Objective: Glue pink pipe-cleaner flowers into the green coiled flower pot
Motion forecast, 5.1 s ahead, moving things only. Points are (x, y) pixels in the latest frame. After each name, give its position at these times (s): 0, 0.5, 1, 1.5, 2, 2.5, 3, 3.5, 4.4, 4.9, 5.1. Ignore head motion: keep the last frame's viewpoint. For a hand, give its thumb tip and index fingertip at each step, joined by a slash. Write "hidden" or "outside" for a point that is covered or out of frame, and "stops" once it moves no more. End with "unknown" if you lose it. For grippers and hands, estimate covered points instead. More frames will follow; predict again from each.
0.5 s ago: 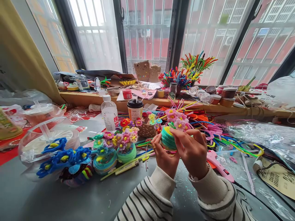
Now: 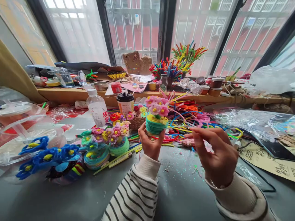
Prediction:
green coiled pot with pink pipe-cleaner flowers: (156, 117) (161, 116) (161, 118) (161, 120) (162, 125) (163, 126) (164, 126) (155, 123) stops
left hand: (164, 132)/(147, 123) (155, 127)/(156, 124) (148, 125)/(160, 124) (151, 127)/(168, 127) (156, 129)/(172, 132) (157, 130)/(171, 133) (158, 129)/(171, 133) (152, 129)/(164, 128) (151, 129)/(165, 128) stops
right hand: (193, 140)/(189, 132) (195, 167)/(193, 159) (189, 176)/(183, 167) (190, 133)/(187, 127) (180, 122)/(179, 117) (176, 122)/(175, 119) (175, 122)/(174, 119) (203, 158)/(195, 153) (201, 176)/(183, 164) (192, 165)/(192, 163) (193, 152)/(193, 151)

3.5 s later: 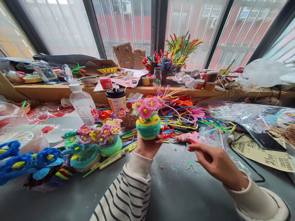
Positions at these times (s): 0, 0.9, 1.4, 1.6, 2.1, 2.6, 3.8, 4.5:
green coiled pot with pink pipe-cleaner flowers: (148, 120) (149, 119) (149, 119) (150, 120) (150, 122) (152, 124) (165, 118) (154, 114)
left hand: (145, 126)/(157, 125) (144, 126)/(158, 125) (143, 127)/(158, 126) (144, 126)/(159, 126) (148, 127)/(161, 129) (148, 127)/(161, 130) (151, 127)/(157, 120) (159, 129)/(150, 119)
right hand: (196, 153)/(189, 148) (194, 170)/(178, 160) (186, 162)/(186, 159) (186, 148)/(187, 147) (164, 114)/(167, 112) (160, 119)/(164, 113) (188, 101)/(189, 100) (169, 119)/(171, 112)

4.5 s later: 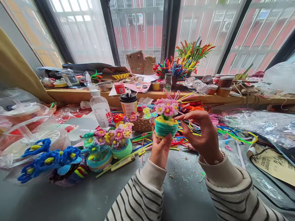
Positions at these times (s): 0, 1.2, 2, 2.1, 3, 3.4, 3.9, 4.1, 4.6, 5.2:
left hand: (170, 135)/(161, 124) (173, 135)/(162, 126) (171, 134)/(162, 128) (172, 135)/(162, 129) (175, 138)/(159, 130) (176, 138)/(161, 130) (176, 137)/(160, 130) (174, 135)/(158, 130) stops
right hand: (183, 125)/(185, 119) (203, 119)/(206, 116) (196, 175)/(192, 163) (192, 186)/(186, 170) (184, 122)/(184, 117) (181, 121)/(183, 117) (182, 120)/(184, 117) (201, 125)/(197, 122) outside/(188, 196) (200, 197)/(189, 181)

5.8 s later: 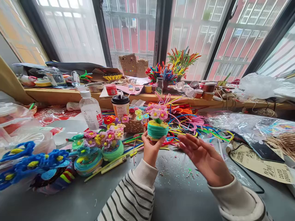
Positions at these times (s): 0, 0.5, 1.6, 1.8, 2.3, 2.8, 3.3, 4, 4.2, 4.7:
green coiled pot with pink pipe-cleaner flowers: (158, 122) (165, 125) (170, 127) stops
left hand: (164, 136)/(150, 131) (171, 143)/(156, 134) (173, 146)/(158, 134) stops
right hand: (200, 136)/(189, 134) (179, 102)/(179, 98) (169, 99)/(170, 88) (170, 97)/(171, 91) (175, 94)/(176, 92) (185, 88)/(177, 90) (181, 96)/(177, 91) (181, 102)/(180, 95) (180, 102)/(180, 97) (180, 98)/(181, 95)

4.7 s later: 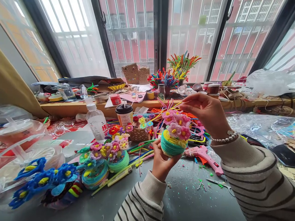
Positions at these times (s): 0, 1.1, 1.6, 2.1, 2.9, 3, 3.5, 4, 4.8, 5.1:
green coiled pot with pink pipe-cleaner flowers: (175, 134) (159, 128) (159, 129) (161, 129) (168, 131) (169, 131) (161, 129) stops
left hand: (180, 154)/(163, 141) (166, 144)/(155, 139) (166, 145)/(155, 139) (168, 145)/(155, 139) (177, 151)/(160, 140) (176, 151)/(160, 140) (170, 145)/(154, 140) stops
right hand: (182, 106)/(184, 103) (190, 196)/(191, 164) (192, 203)/(188, 172) (206, 175)/(189, 164) (172, 110)/(178, 104) (176, 108)/(180, 103) (217, 190)/(210, 181) (193, 193)/(190, 176) (189, 188)/(183, 177) (202, 171)/(189, 169)

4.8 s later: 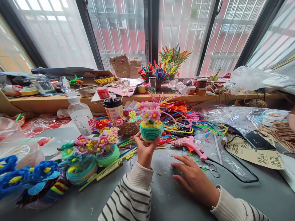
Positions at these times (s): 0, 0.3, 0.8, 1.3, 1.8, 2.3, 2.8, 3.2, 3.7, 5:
left hand: (158, 137)/(143, 132) (159, 138)/(144, 132) (161, 139)/(145, 133) (160, 137)/(144, 135) (159, 137)/(144, 135) (159, 137)/(145, 135) (160, 139)/(148, 132) (158, 140)/(152, 127) (144, 135)/(155, 130) (144, 135)/(156, 131)
right hand: (176, 174)/(171, 165) (187, 157)/(176, 157) (178, 125)/(176, 116) (158, 129)/(151, 122) (157, 128)/(153, 124) (157, 127)/(155, 124) (171, 115)/(177, 109) (177, 115)/(181, 111) (190, 173)/(187, 162) (197, 160)/(176, 164)

